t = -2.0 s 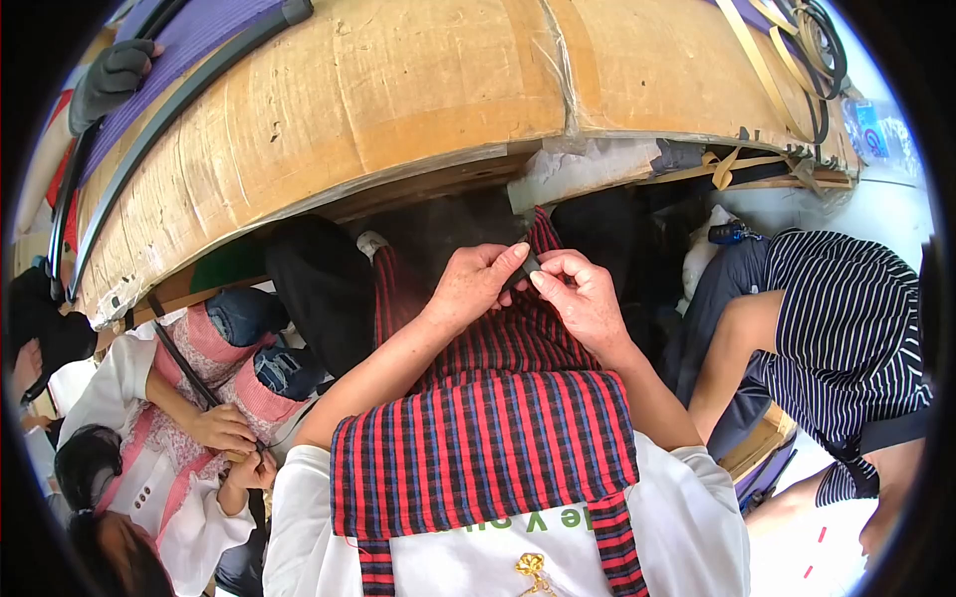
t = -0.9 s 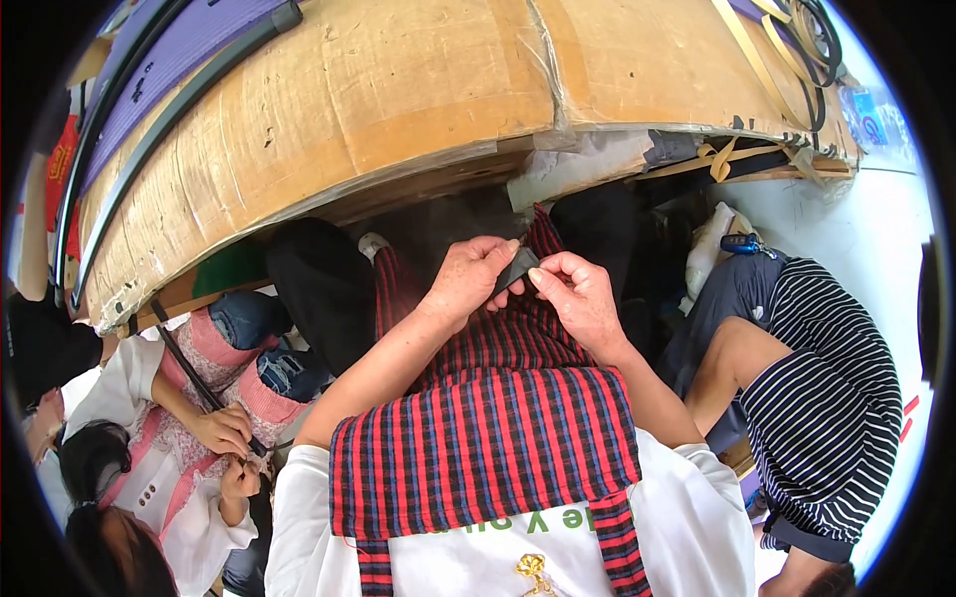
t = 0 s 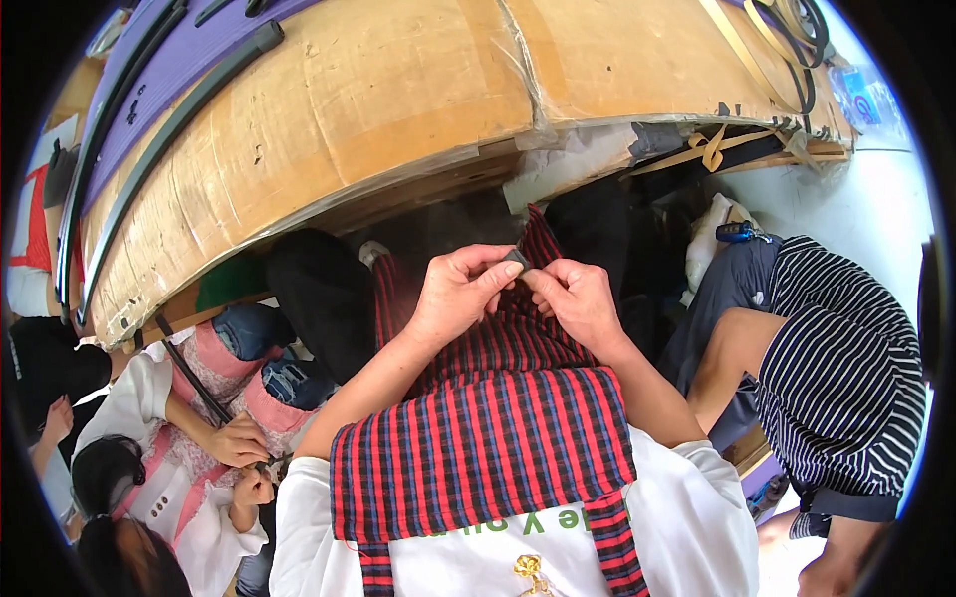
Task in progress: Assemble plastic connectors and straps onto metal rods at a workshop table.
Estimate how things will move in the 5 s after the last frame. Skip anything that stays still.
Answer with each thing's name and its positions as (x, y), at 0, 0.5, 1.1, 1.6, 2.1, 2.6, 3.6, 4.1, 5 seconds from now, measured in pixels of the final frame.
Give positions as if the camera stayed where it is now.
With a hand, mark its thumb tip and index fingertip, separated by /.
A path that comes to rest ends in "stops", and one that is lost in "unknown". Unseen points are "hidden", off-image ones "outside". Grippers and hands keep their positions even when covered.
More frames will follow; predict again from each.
black metal rod with end caps: (515, 264) (526, 271) (501, 270) (510, 266) (512, 257) (525, 280) (552, 307) (525, 312) (523, 325)
left hand: (515, 266)/(517, 254) (522, 278)/(524, 258) (508, 276)/(502, 252) (520, 274)/(516, 261) (521, 265)/(514, 270) (544, 290)/(541, 267) (550, 329)/(553, 244) (527, 323)/(536, 260) (531, 352)/(513, 333)
right hand: (532, 277)/(537, 290) (532, 291)/(531, 253) (524, 291)/(519, 293) (530, 291)/(526, 294) (525, 281)/(522, 279) (542, 286)/(538, 288) (547, 334)/(550, 290) (534, 326)/(537, 280) (544, 330)/(561, 295)

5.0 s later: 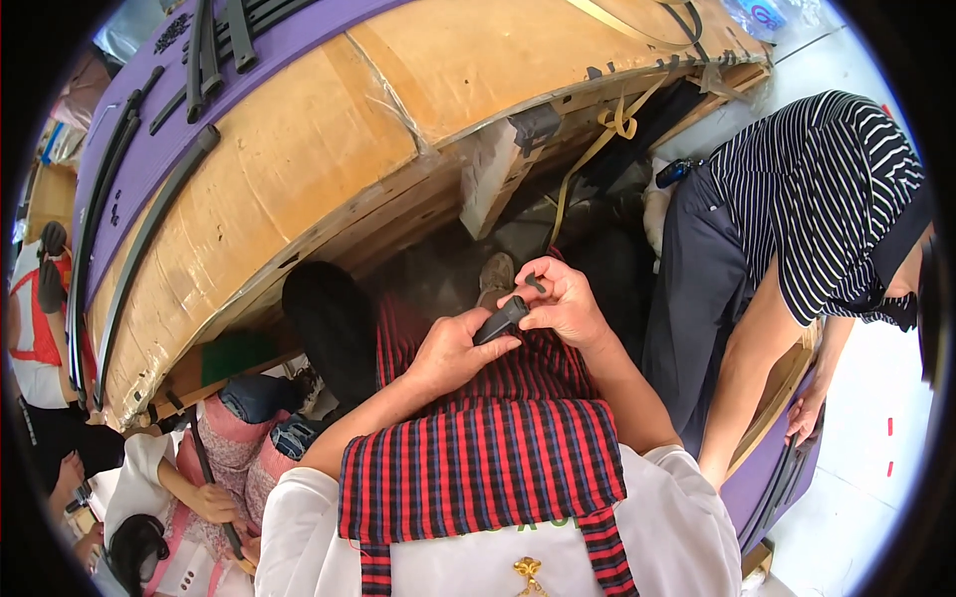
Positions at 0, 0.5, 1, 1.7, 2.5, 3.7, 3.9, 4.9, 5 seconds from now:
black metal rod with end caps: (499, 321) (496, 327) (498, 324) (494, 308) (471, 338) (434, 319) (430, 326) stops
small black plastic connector: (535, 284) (533, 282) (523, 286) (532, 274) (506, 286) (444, 276) (444, 263) stops
left hand: (515, 343)/(494, 334) (518, 350)/(502, 331) (490, 341)/(496, 346) (485, 293)/(498, 329) (471, 295)/(491, 340) (424, 334)/(452, 351) (426, 347)/(437, 342) (430, 352)/(431, 347) (418, 355)/(426, 355)
right hand: (519, 318)/(523, 281) (514, 331)/(510, 275) (512, 339)/(508, 276) (508, 326)/(514, 262) (493, 341)/(485, 275) (445, 325)/(426, 278) (445, 312)/(429, 258) (441, 306)/(422, 262) (438, 316)/(418, 264)

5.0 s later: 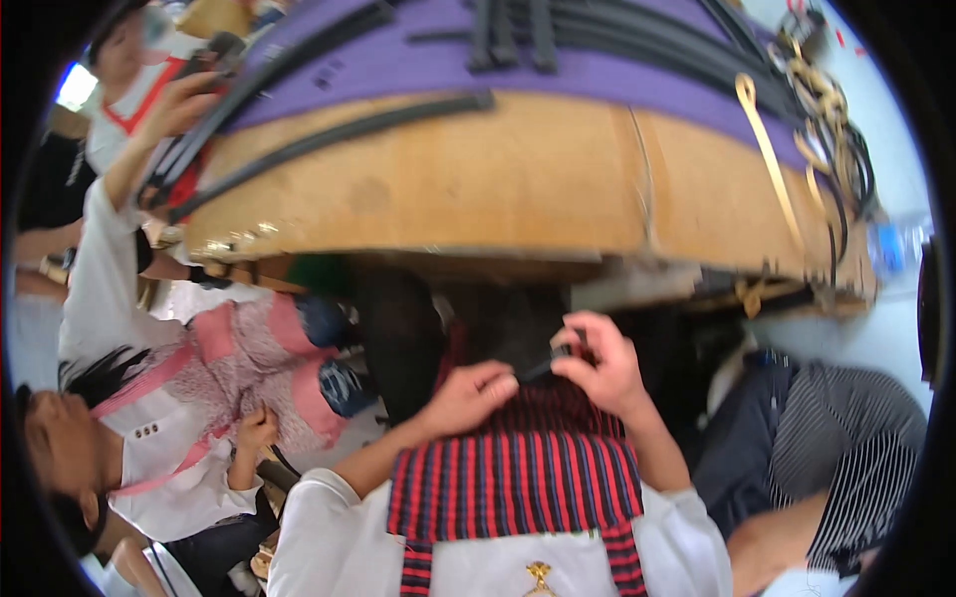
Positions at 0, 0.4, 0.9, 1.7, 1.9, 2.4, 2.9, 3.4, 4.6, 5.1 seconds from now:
black metal rod with end caps: (533, 372) (555, 395) (573, 403) (578, 398) (578, 395) (568, 370) (566, 363) (564, 367) stops
small black plastic connector: (581, 336) (587, 360) (591, 364) (597, 371) (596, 369) (584, 361) (583, 353) hidden hidden hidden
left hand: (513, 383)/(514, 386) (572, 369)/(558, 413) (572, 394)/(554, 427) (586, 399)/(568, 422) (586, 397)/(567, 420) (578, 387)/(558, 411) (579, 378)/(557, 402) (580, 384)/(558, 405) stops
right hand: (555, 367)/(568, 322) (569, 399)/(579, 342) (563, 418)/(566, 362) (574, 413)/(587, 359) (574, 412)/(587, 357) (567, 398)/(573, 352) (567, 388)/(574, 341) (567, 396)/(573, 348) (562, 405)/(573, 359) (560, 403)/(567, 358)

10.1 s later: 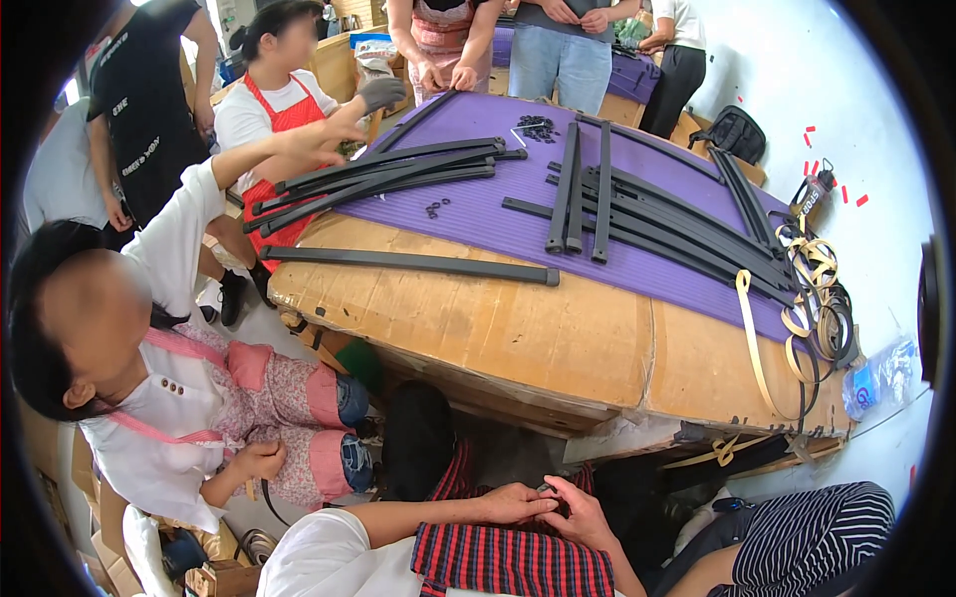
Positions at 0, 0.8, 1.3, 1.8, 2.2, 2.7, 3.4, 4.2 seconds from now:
black metal rod with end caps: (544, 490) (544, 497) (498, 503) (467, 497) (488, 432) (512, 418) (484, 466) (484, 469)
small black plastic connector: hidden hidden (561, 478) (609, 465) (707, 459) (691, 476) hidden hidden
left hand: (555, 502)/(534, 521) (555, 502)/(533, 520) (491, 512)/(490, 504) (513, 512)/(514, 487) (589, 486)/(593, 465) (601, 485)/(599, 474) (546, 508)/(546, 493) (529, 486)/(507, 483)
right hand: (540, 516)/(547, 479) (541, 516)/(550, 480) (545, 507)/(557, 467) (583, 504)/(606, 454) (670, 491)/(710, 446) (656, 507)/(693, 463) (569, 517)/(589, 476) (569, 489)/(575, 478)

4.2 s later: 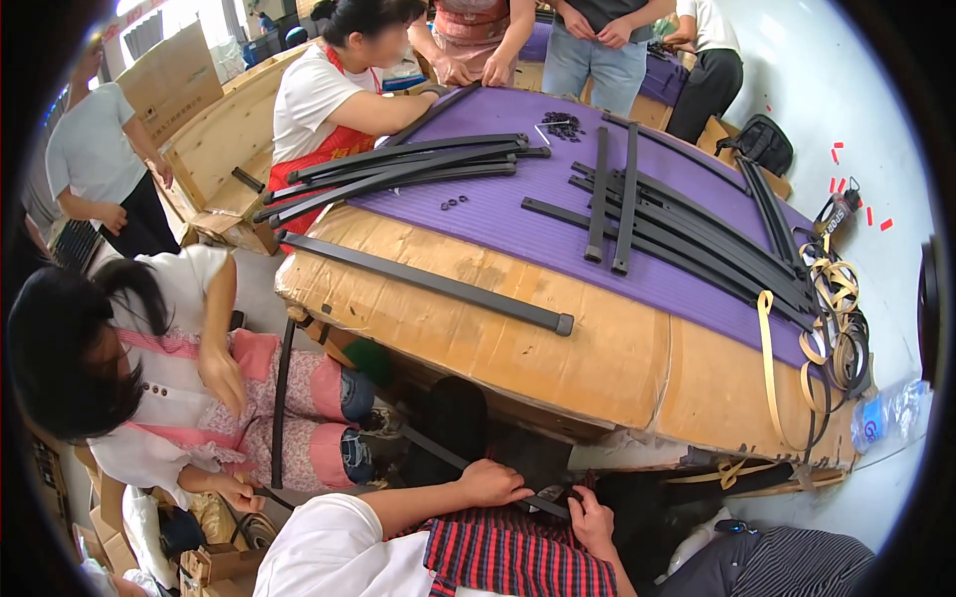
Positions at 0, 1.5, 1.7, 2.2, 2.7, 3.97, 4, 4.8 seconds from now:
black metal rod with end caps: (485, 475) (475, 467) (474, 466) (479, 468) (479, 469) (534, 409) (540, 405) (591, 292)
left hand: (530, 495)/(508, 490) (531, 494)/(509, 487) (527, 505)/(514, 488) (523, 506)/(515, 486) (519, 503)/(511, 485) (555, 439)/(544, 409) (553, 429)/(540, 398) (583, 309)/(579, 281)
right hand: (570, 500)/(577, 489) (576, 497)/(579, 485) (580, 499)/(581, 485) (582, 494)/(586, 482) (579, 491)/(580, 483) (685, 485)/(733, 450) (692, 479)/(739, 441) (695, 365)/(721, 327)

